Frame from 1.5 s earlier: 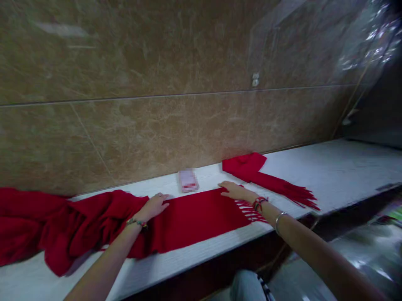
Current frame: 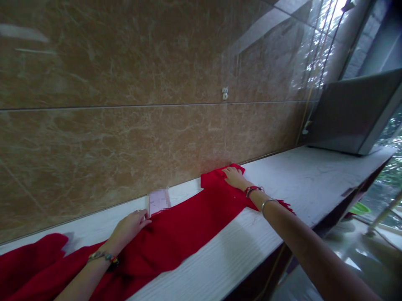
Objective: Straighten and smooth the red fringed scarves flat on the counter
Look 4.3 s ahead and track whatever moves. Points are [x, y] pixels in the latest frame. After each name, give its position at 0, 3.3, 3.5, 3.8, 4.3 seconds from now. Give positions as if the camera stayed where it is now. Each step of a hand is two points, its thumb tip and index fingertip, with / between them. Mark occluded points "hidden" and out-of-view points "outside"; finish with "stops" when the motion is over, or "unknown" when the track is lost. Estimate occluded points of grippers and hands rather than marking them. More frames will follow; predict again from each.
red fringed scarf: [154, 242] [172, 229] [171, 229] [170, 232] [150, 245]
left hand: [149, 219]/[148, 220] [203, 218]/[199, 207] [203, 218]/[200, 207] [203, 218]/[200, 208] [177, 244]/[174, 229]

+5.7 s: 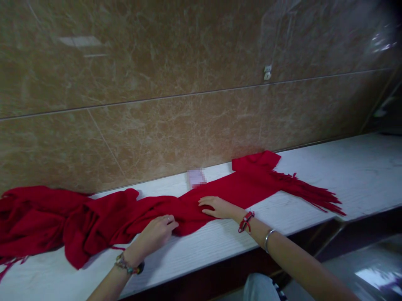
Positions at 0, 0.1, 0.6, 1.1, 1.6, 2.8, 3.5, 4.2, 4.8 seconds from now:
red fringed scarf: [185, 214] [185, 218] [185, 205] [188, 202] [188, 203] [188, 205] [192, 204] stops
left hand: [170, 228]/[179, 229] [166, 234]/[175, 236] [195, 220]/[205, 214] [195, 206]/[194, 205] [195, 206]/[192, 206] [198, 209]/[198, 208] [228, 201]/[231, 203] [225, 195]/[231, 193] [228, 192]/[232, 184]
right hand: [203, 211]/[197, 207] [203, 211]/[197, 207] [215, 203]/[210, 199] [231, 205]/[227, 195] [234, 200]/[230, 195] [238, 202]/[234, 196] [244, 207]/[238, 207] stops

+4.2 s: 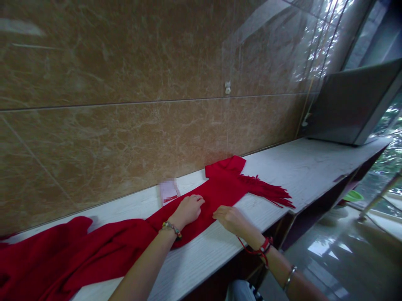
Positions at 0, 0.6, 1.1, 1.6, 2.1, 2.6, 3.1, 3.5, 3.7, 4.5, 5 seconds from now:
left hand: [199, 207]/[205, 204] [202, 204]/[206, 194] [201, 216]/[205, 204] [194, 236]/[203, 222] [188, 223]/[192, 219] [188, 224]/[189, 224] [193, 235]/[198, 229] [189, 222]/[197, 222] [184, 212]/[191, 213] [194, 209]/[197, 208] [188, 213]/[191, 206]
right hand: [217, 217]/[213, 220] [217, 217]/[213, 221] [219, 216]/[212, 218] [217, 212]/[212, 212] [207, 220]/[203, 210] [199, 219]/[196, 220] [208, 226]/[198, 226] [209, 225]/[200, 229] stops

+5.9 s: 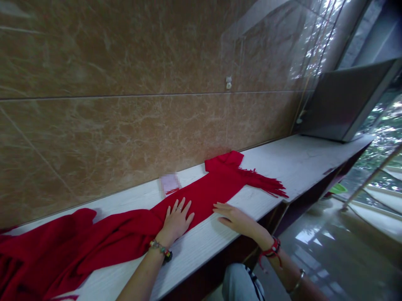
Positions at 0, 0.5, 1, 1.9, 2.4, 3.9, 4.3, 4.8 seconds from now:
right hand: [218, 219]/[210, 210] [210, 211]/[204, 200] [209, 196]/[203, 189] [220, 172]/[217, 166] [192, 200]/[188, 190] [189, 237]/[184, 229] [189, 226]/[182, 227] [189, 229]/[186, 232]

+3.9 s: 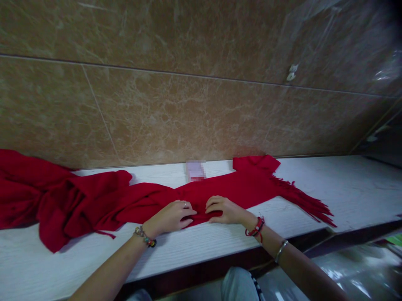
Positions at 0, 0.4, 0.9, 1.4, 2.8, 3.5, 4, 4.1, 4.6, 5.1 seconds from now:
red fringed scarf: [188, 203] [189, 203] [190, 203] [190, 199] [189, 199] [184, 198] stops
left hand: [192, 220]/[198, 216] [193, 223]/[196, 216] [181, 225]/[188, 224] [186, 212]/[182, 211] [186, 208]/[186, 208] [183, 204]/[183, 204] [175, 206]/[182, 203] [178, 206]/[183, 203] [175, 201]/[183, 200] [171, 199]/[178, 196]
right hand: [209, 224]/[205, 216] [210, 214]/[204, 213] [211, 217]/[207, 218] [210, 213]/[206, 214] [201, 212]/[198, 205] [189, 211]/[190, 205] [191, 205]/[191, 205] [191, 205]/[191, 205] [191, 204]/[190, 203] [193, 201]/[193, 202]

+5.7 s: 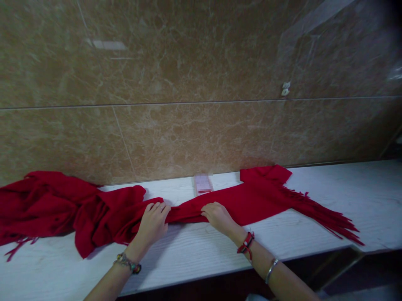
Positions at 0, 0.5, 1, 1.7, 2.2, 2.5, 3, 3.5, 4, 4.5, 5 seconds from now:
left hand: [165, 219]/[173, 211] [152, 230]/[164, 225] [176, 243]/[188, 235] [192, 239]/[195, 235] [205, 234]/[212, 230] [200, 220]/[206, 217] [207, 219]/[207, 221] [208, 222]/[207, 221] [209, 221]/[208, 222] [210, 227]/[210, 234] [198, 217]/[202, 221]
right hand: [201, 214]/[202, 215] [200, 221]/[199, 222] [206, 231]/[199, 233] [222, 232]/[211, 229] [223, 228]/[216, 222] [222, 225]/[217, 214] [224, 216]/[222, 216] [217, 219]/[215, 221] [213, 222]/[213, 221] [217, 231]/[218, 235] [218, 233]/[217, 235]

